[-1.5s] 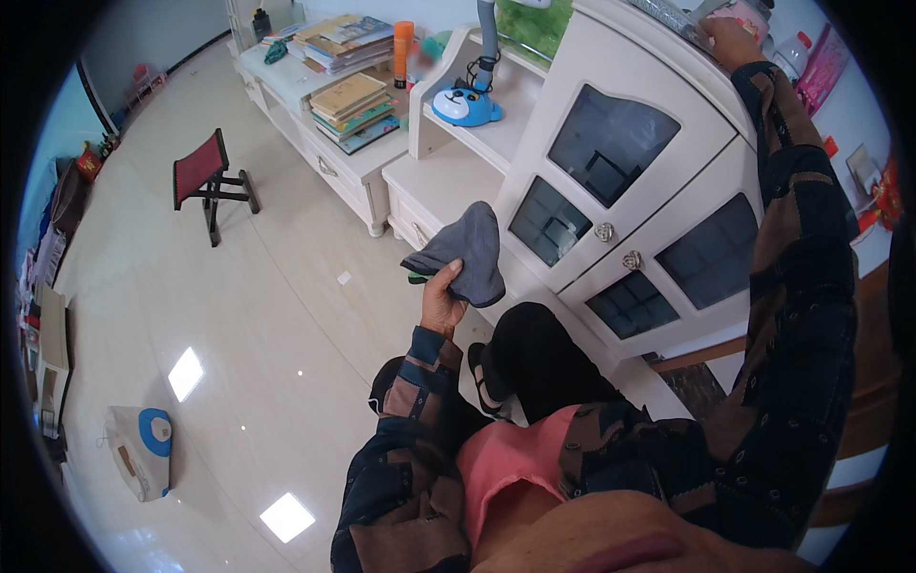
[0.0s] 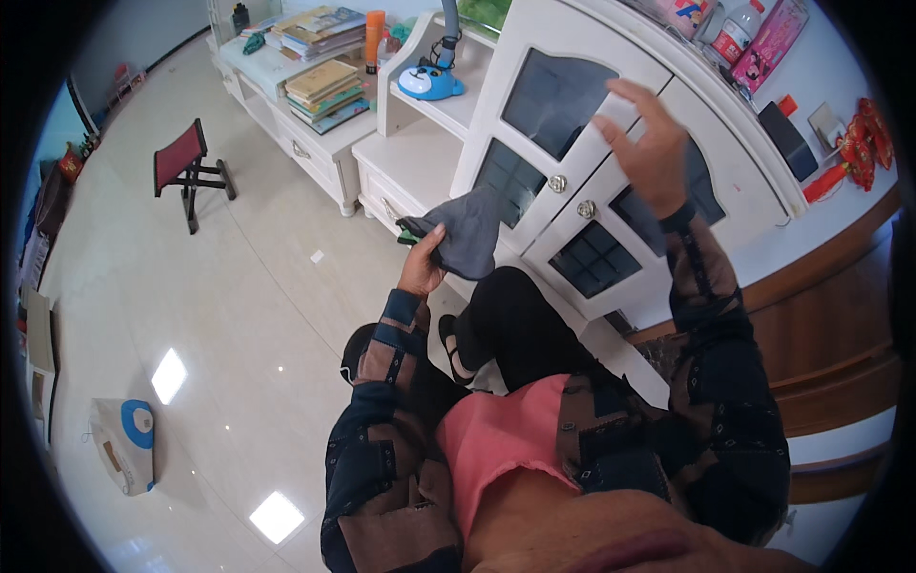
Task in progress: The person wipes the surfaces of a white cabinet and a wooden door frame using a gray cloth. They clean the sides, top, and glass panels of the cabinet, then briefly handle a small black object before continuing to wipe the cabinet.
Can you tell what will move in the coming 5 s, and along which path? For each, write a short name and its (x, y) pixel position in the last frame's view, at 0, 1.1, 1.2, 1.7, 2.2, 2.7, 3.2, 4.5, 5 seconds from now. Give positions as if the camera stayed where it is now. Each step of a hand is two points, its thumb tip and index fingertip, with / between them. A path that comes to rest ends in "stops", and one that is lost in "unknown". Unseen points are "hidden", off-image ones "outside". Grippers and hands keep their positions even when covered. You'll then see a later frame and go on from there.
gray cleaning cloth: (461, 233) (550, 114) (533, 131) (518, 99) (538, 65) (480, 108) (517, 165) (496, 140) (529, 171)
left hand: (441, 226)/(456, 216) (438, 236)/(479, 216) (435, 238)/(476, 218) (436, 242)/(471, 222) (450, 237)/(480, 220) (444, 236)/(473, 220) (426, 242)/(456, 220) (425, 246)/(451, 226) (424, 249)/(450, 229)
right hand: (592, 131)/(605, 98) (571, 133)/(564, 105) (554, 148)/(544, 123) (546, 120)/(532, 95) (562, 67)/(541, 44) (506, 122)/(492, 99) (542, 171)/(533, 155) (516, 148)/(516, 140) (550, 176)/(555, 172)

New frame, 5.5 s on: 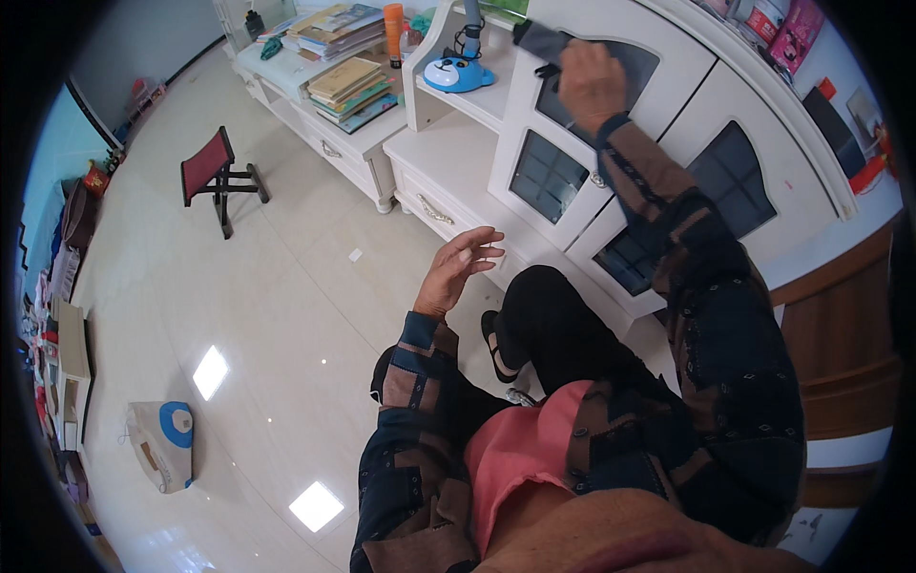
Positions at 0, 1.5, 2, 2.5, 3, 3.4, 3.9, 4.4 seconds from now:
gray cleaning cloth: (550, 50) (777, 156) (671, 202) (641, 227) (600, 262) (646, 128) (617, 162) (557, 257)
right hand: (564, 73)/(561, 64) (790, 186)/(787, 156) (688, 228)/(683, 210) (659, 241)/(654, 223) (628, 271)/(623, 248) (660, 147)/(654, 127) (640, 191)/(628, 165) (562, 251)/(562, 243)

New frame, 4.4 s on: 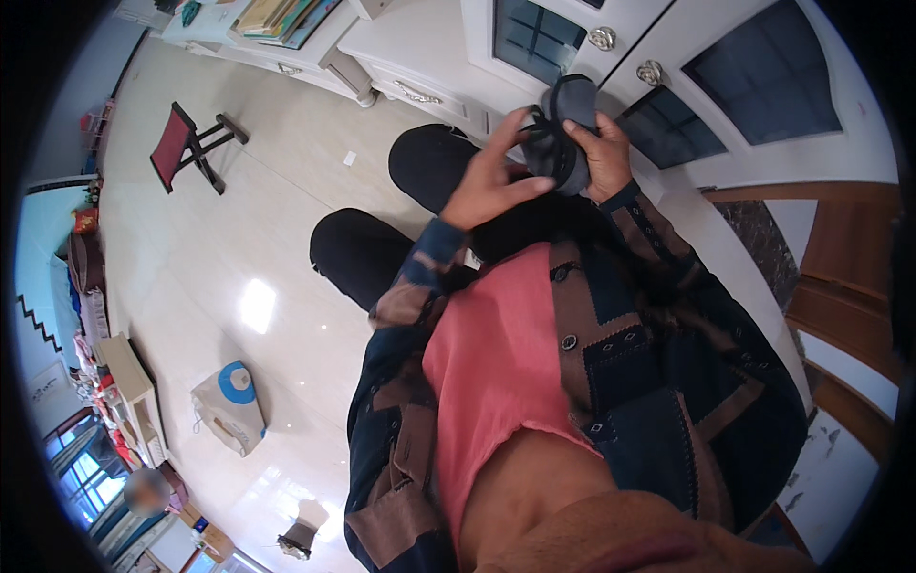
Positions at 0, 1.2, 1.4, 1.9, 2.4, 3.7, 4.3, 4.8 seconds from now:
gray cleaning cloth: (561, 132) (584, 109) (571, 145) (633, 179) (560, 124) (450, 76) (496, 109) (651, 190)
left hand: (548, 184)/(526, 111) (575, 100)/(565, 80) (562, 132)/(552, 116) (549, 143)/(554, 126) (365, 115)/(364, 107) (378, 138)/(372, 131) (371, 143)/(364, 134) (382, 171)/(380, 161)
right hand: (567, 123)/(566, 113) (620, 167)/(612, 163) (611, 171)/(607, 169) (643, 201)/(649, 182) (574, 146)/(570, 129) (468, 88)/(461, 77) (521, 123)/(509, 109) (649, 208)/(660, 194)

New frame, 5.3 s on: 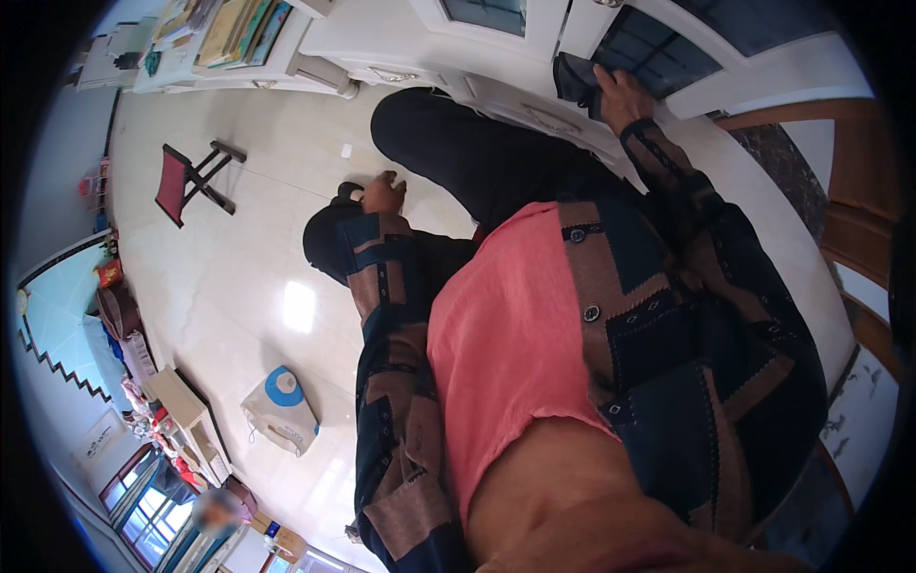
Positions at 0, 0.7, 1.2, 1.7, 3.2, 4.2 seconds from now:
gray cleaning cloth: (578, 82) (583, 93) (578, 91) (621, 113) (654, 154) (554, 80)
left hand: (403, 182)/(391, 172) (411, 185)/(402, 175) (413, 187)/(404, 178) (415, 187)/(405, 177) (422, 187)/(414, 176) (408, 197)/(397, 189)
right hand: (608, 92)/(597, 69) (610, 105)/(591, 78) (605, 99)/(586, 68) (644, 123)/(636, 88) (659, 157)/(668, 154) (580, 89)/(578, 72)

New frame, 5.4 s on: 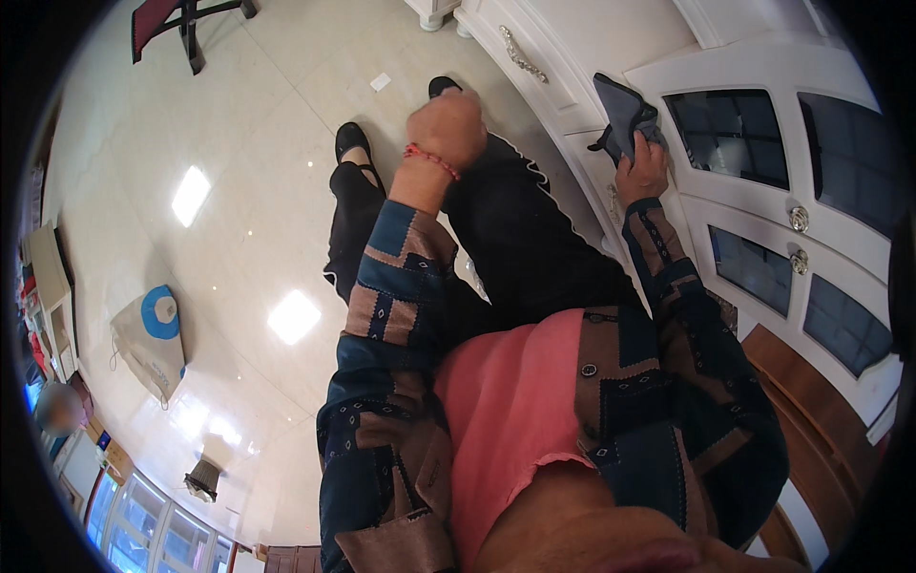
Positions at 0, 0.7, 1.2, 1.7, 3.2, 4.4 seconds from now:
gray cleaning cloth: (625, 115) (630, 114) (611, 88) (550, 57) (523, 47) (488, 8)
left hand: (480, 119)/(467, 108) (477, 125)/(475, 115) (479, 103)/(468, 101) (450, 92)/(436, 90) (459, 92)/(446, 92) (434, 72)/(432, 69)
right hand: (626, 158)/(634, 131) (625, 154)/(638, 129) (610, 127)/(622, 102) (563, 87)/(554, 66) (543, 71)/(539, 58) (512, 34)/(495, 11)

